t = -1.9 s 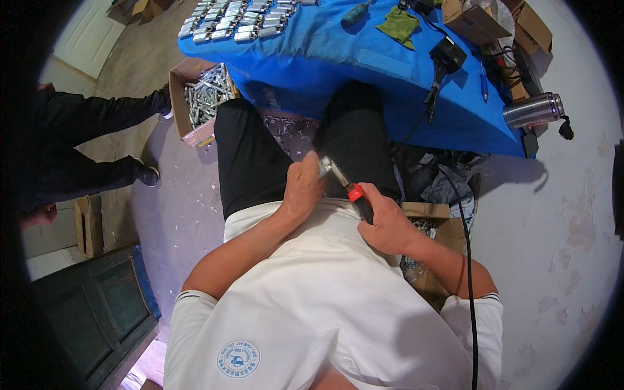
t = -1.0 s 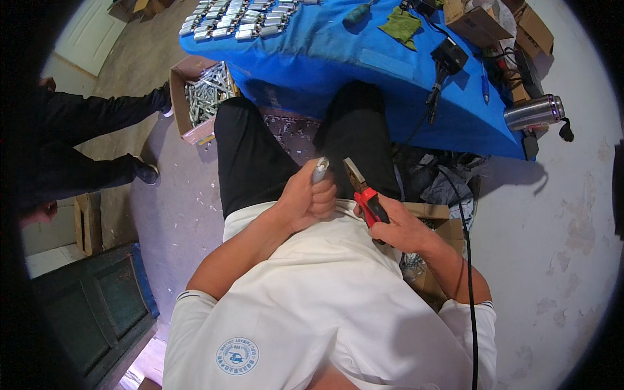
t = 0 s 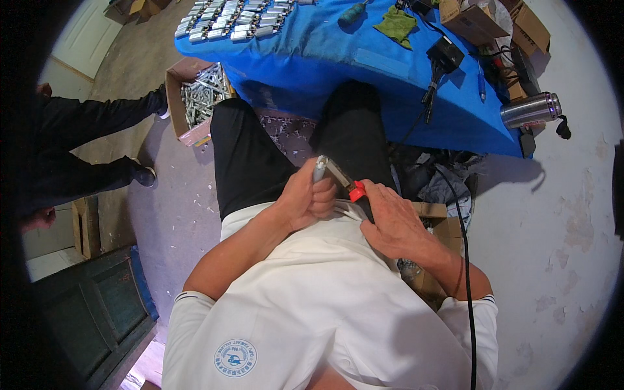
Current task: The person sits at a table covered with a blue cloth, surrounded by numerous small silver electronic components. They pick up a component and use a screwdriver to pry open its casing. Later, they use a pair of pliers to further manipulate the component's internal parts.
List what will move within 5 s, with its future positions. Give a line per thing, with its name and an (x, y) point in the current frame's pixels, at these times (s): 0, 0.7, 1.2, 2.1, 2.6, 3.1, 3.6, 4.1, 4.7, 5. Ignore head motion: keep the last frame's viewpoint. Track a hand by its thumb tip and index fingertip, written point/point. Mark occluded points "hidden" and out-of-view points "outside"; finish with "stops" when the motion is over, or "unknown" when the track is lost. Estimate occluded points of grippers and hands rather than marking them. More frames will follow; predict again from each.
left hand: (320, 157)/(307, 188) (315, 157)/(321, 181) (315, 157)/(321, 188) (313, 153)/(315, 185) (307, 153)/(308, 184) (319, 156)/(306, 191) (321, 156)/(309, 191) (324, 161)/(307, 192) stops
right hand: (370, 221)/(369, 182) (367, 222)/(366, 186) (370, 222)/(366, 186) (365, 224)/(361, 190) (362, 217)/(361, 182) (369, 228)/(356, 193) (367, 224)/(369, 179) (370, 216)/(372, 168) stops

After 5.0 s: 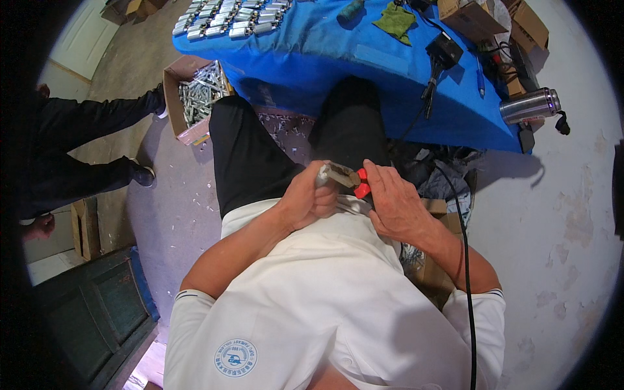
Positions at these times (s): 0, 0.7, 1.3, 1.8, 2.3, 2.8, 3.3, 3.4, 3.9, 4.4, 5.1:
red and black pliers: (359, 182) (359, 181) (360, 172) (358, 188) (354, 189) (355, 187) (358, 190) (357, 187) (358, 182) (358, 173) (357, 166)
right hand: (377, 208)/(371, 162) (378, 202)/(370, 165) (382, 178)/(372, 156) (378, 215)/(363, 174) (370, 220)/(367, 178) (370, 218)/(369, 175) (374, 219)/(369, 178) (376, 216)/(370, 177) (376, 202)/(373, 178) (375, 184)/(373, 161) (374, 182)/(366, 154)

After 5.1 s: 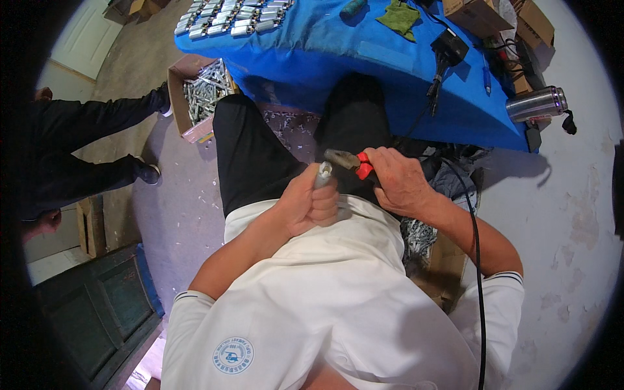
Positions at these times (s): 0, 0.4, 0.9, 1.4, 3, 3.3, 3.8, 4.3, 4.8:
red and black pliers: (361, 165) (359, 187) (357, 185) (359, 178) (366, 171) (368, 161) (377, 161) (380, 158) (385, 183)
small silver component: (323, 175) (317, 169) (322, 168) (322, 168) (327, 167) (342, 179) (352, 179) (351, 183) (342, 170)
left hand: (325, 161)/(307, 193) (321, 156)/(304, 188) (321, 157)/(312, 185) (324, 161)/(310, 187) (325, 153)/(316, 184) (342, 163)/(339, 185) (351, 164)/(348, 190) (354, 166)/(344, 195) (339, 152)/(327, 185)
right hand: (379, 181)/(370, 152) (374, 215)/(367, 174) (374, 216)/(369, 177) (378, 202)/(372, 171) (374, 199)/(370, 172) (354, 183)/(357, 166) (360, 180)/(365, 161) (364, 177)/(368, 161) (382, 209)/(383, 173)

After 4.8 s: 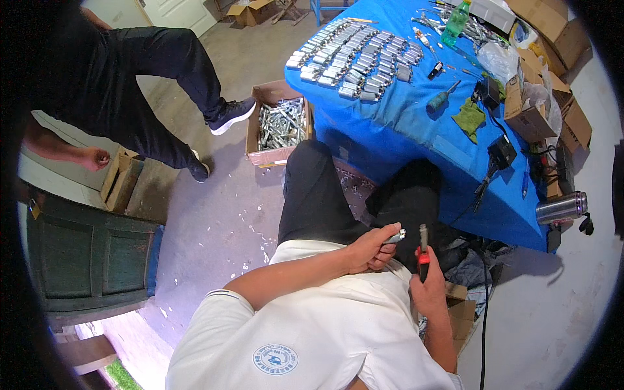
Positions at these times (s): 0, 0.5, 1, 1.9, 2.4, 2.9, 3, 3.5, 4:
red and black pliers: (423, 256) (408, 264) (411, 262) (405, 260) (404, 259) (404, 256) (413, 255) stops
small silver component: (395, 237) (393, 235) (394, 235) (391, 236) (388, 235) (387, 232) (397, 229) (392, 230) (384, 228)
left hand: (397, 222)/(379, 246) (395, 220)/(377, 244) (396, 222)/(379, 245) (394, 220)/(377, 245) (392, 221)/(374, 244) (390, 218)/(378, 241) (400, 218)/(391, 238) (393, 218)/(375, 242) (385, 217)/(366, 241)
right hand: (415, 277)/(424, 248) (406, 286)/(416, 256) (409, 284)/(419, 253) (404, 284)/(410, 260) (403, 283)/(409, 257) (406, 275)/(414, 250) (413, 274)/(422, 249) (412, 272)/(419, 244) (413, 272)/(426, 244)

